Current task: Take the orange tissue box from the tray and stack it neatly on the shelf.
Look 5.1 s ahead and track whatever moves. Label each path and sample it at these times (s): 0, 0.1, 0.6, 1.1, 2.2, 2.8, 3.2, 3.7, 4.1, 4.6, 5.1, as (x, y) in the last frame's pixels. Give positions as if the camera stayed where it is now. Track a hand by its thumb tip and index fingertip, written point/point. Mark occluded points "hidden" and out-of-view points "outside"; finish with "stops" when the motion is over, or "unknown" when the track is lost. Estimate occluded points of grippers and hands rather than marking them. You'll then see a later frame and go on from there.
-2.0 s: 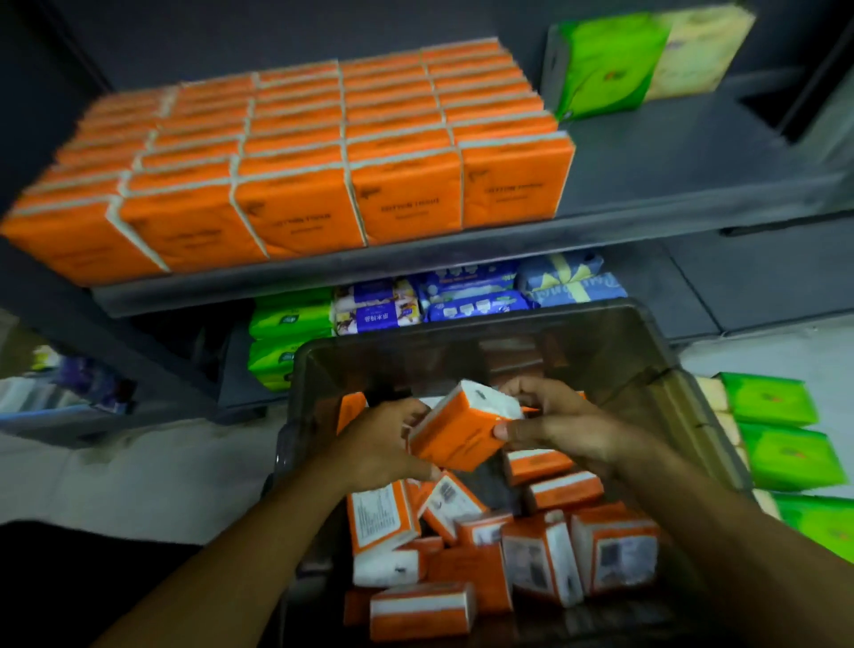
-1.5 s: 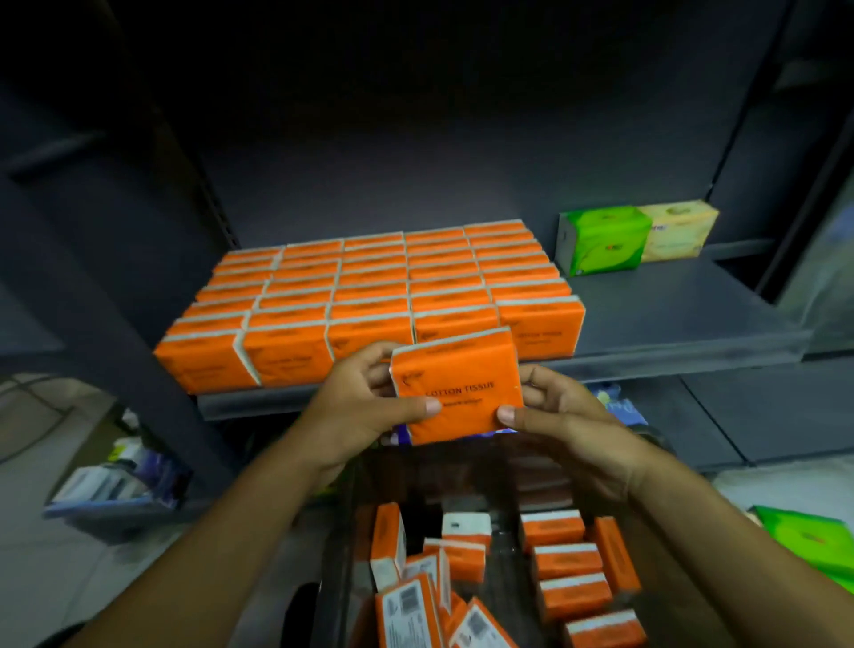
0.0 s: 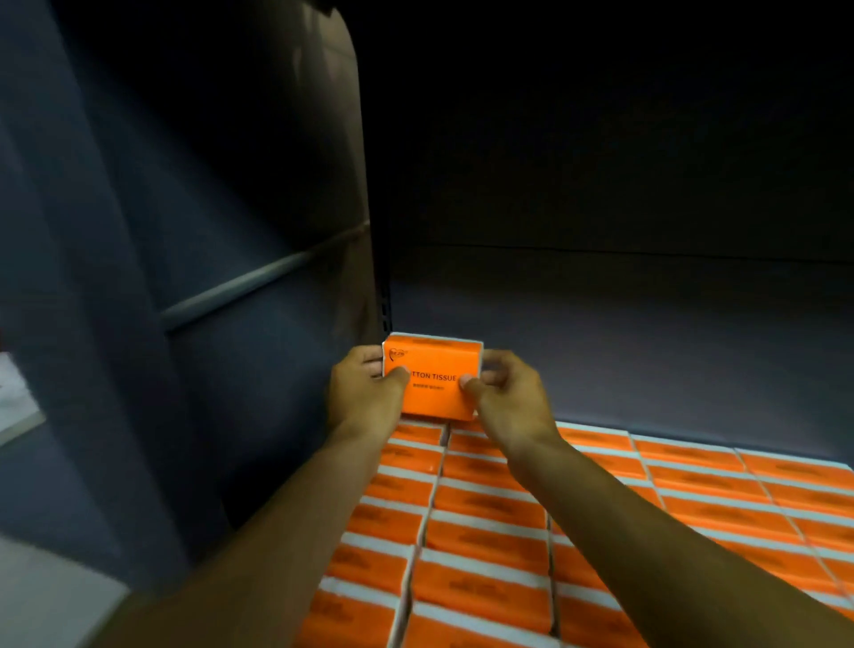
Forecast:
orange cotton tissue pack: outside outside outside outside outside outside outside outside outside outside (467, 494)
left hand: (401, 362)/(390, 346) (394, 364)/(384, 349) (388, 376)/(380, 358) (475, 452)/(463, 413) outside outside outside outside outside outside (422, 475)/(409, 443)
right hand: (463, 374)/(470, 356) (457, 373)/(463, 355) (448, 389)/(467, 374) (559, 479)/(574, 439) outside outside outside unknown

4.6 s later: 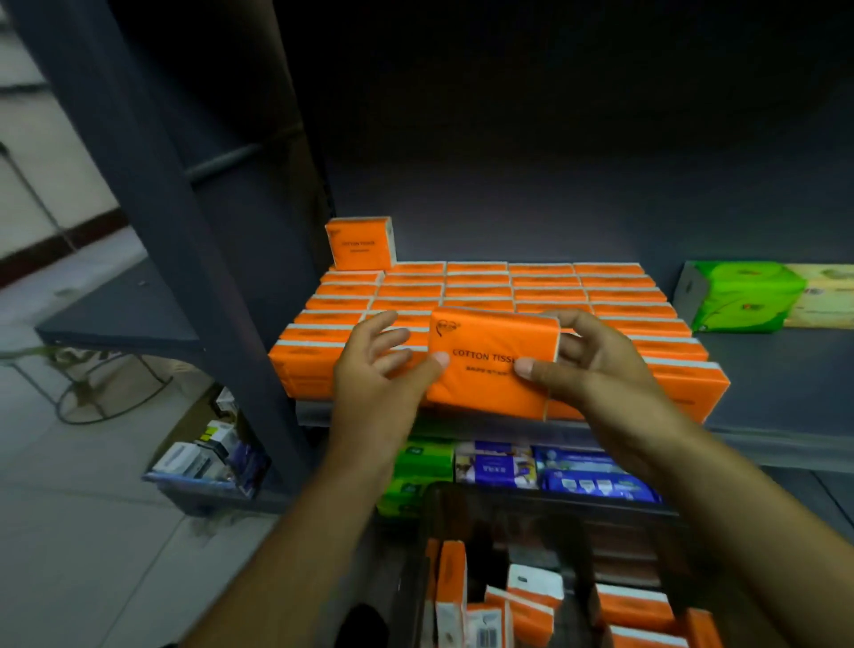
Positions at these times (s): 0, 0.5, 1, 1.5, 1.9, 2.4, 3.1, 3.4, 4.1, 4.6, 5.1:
orange cotton tissue pack: (492, 362) (384, 290) (366, 255) (359, 260) (354, 245) stops
orange cotton tissue pack: (451, 588) (451, 588) (451, 588) (451, 588) (451, 588) (451, 588) (462, 567) (480, 560) (520, 545) (567, 492) (483, 369)
left hand: (445, 356)/(404, 310) (349, 271)/(340, 254) (334, 244)/(334, 230) (323, 243)/(328, 235) (351, 257)/(341, 237) (457, 419)/(459, 411) (474, 570)/(473, 545) (464, 543)/(469, 523) (494, 517)/(489, 497) (539, 499)/(537, 474) (448, 368)/(451, 334)
right hand: (519, 371)/(526, 327) (388, 278)/(410, 255) (366, 248)/(387, 233) (364, 246)/(400, 217) (403, 267)/(416, 242) (511, 417)/(516, 401) (480, 580)/(479, 560) (430, 612)/(442, 575) (530, 573)/(539, 551) (537, 540)/(529, 500) (538, 383)/(526, 354)

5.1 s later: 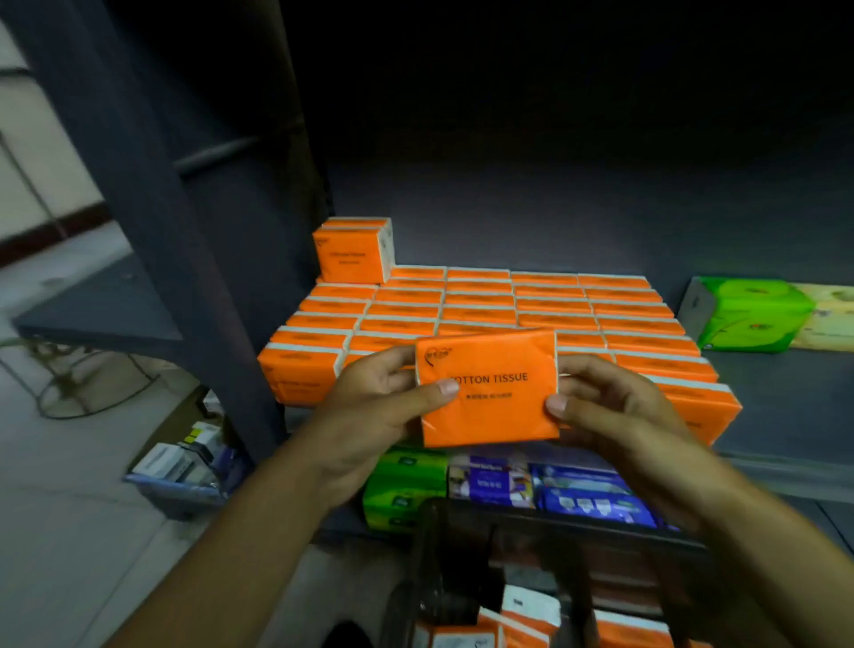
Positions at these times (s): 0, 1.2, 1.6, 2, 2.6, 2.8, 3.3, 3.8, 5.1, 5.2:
orange cotton tissue pack: (487, 387) (339, 259) (340, 262) (336, 261) (334, 259) (331, 261) (337, 263) stops
left hand: (447, 383)/(451, 346) (309, 260)/(323, 255) (309, 259)/(321, 255) (306, 255)/(299, 236) (315, 255)/(304, 235) (317, 259)/(302, 235) (324, 264)/(309, 241) (313, 265)/(306, 246) (320, 274)/(317, 245) (328, 273)/(323, 243)
right hand: (543, 402)/(530, 370) (368, 271)/(377, 256) (366, 272)/(378, 255) (364, 267)/(386, 236) (354, 271)/(367, 246) (351, 272)/(364, 244) (353, 275)/(369, 243) (356, 277)/(375, 245) (378, 278)/(399, 242) (384, 282)/(403, 247)

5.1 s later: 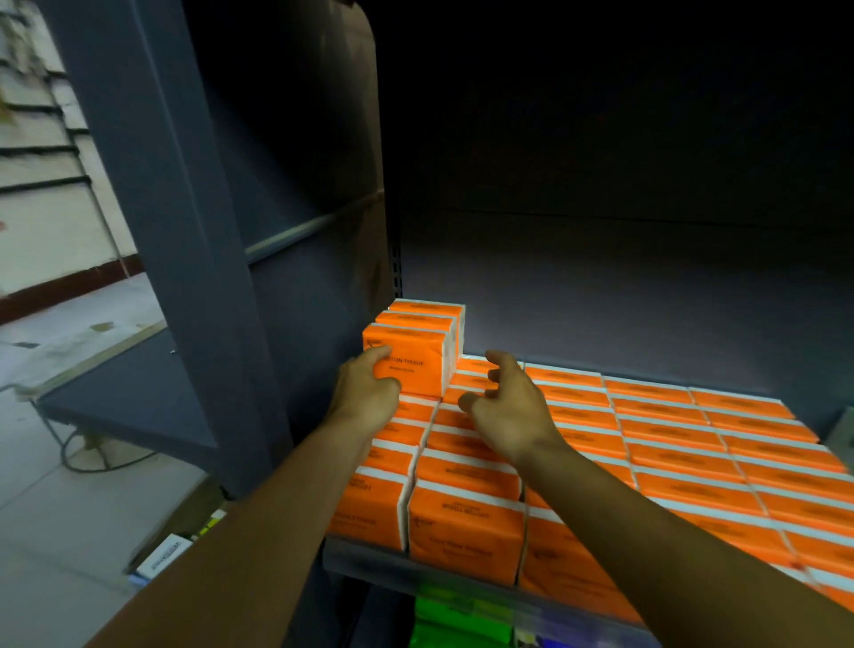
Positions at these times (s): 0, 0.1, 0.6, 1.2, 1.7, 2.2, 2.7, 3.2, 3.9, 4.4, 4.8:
left hand: (388, 375)/(385, 338) (396, 374)/(392, 336) (404, 374)/(388, 343) (416, 373)/(395, 329) (416, 372)/(395, 330) (443, 404)/(420, 356) outside/(624, 625) outside outside outside outside
right hand: (460, 392)/(485, 346) (467, 398)/(489, 351) (476, 417)/(493, 370) (470, 412)/(486, 369) (476, 411)/(495, 361) (521, 436)/(536, 377) outside outside outside outside outside

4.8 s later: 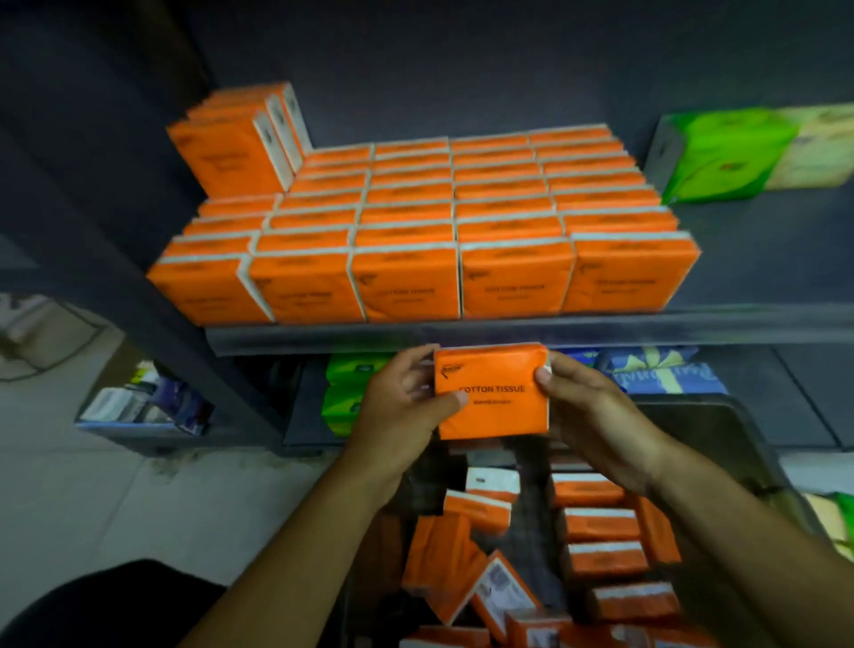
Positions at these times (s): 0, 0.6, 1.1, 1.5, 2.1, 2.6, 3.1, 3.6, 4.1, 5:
orange cotton tissue pack: (491, 391) (267, 184) (217, 166) (234, 167) (231, 173) (225, 162) stops
left hand: (461, 401)/(441, 348) (222, 177)/(209, 146) (183, 149)/(159, 138) (193, 150)/(175, 142) (188, 157)/(141, 134) (213, 167)/(169, 125) (426, 354)/(420, 332) (485, 469)/(474, 446) (484, 492)/(478, 473) (477, 470)/(470, 443)
right hand: (535, 372)/(511, 360) (288, 172)/(302, 152) (235, 148)/(255, 122) (246, 156)/(265, 131) (239, 155)/(272, 110) (270, 179)/(300, 127) (481, 349)/(486, 331) (526, 465)/(534, 431) (508, 492)/(509, 468) (497, 537)/(498, 491)

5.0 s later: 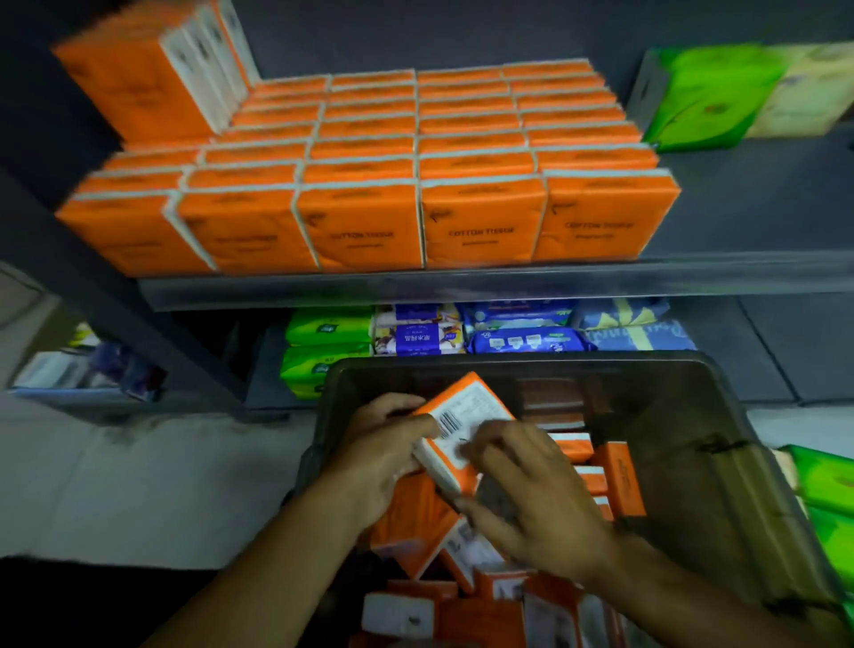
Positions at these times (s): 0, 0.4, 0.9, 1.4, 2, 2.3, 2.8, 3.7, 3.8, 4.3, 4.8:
orange cotton tissue pack: (463, 430) (420, 378) (405, 320) (321, 174) (211, 43) (175, 94) (140, 113) (136, 114) (128, 110) stops
left hand: (440, 429)/(434, 401) (385, 335)/(384, 335) (350, 214)/(352, 155) (295, 160)/(283, 131) (179, 61)/(121, 43) (97, 70)/(47, 23) (73, 88)/(44, 52) (70, 74)/(4, 48) (66, 64)/outside (147, 122)/(116, 81) (455, 421)/(458, 386)
right hand: (458, 494)/(461, 449) (447, 429)/(451, 351) (357, 177)/(348, 137) (364, 37)/(382, 36) (223, 47)/(236, 22) (180, 67)/(178, 43) (149, 93)/(159, 58) (133, 83)/(173, 17) (134, 79)/(171, 6) (294, 156)/(304, 112) (523, 401)/(539, 377)

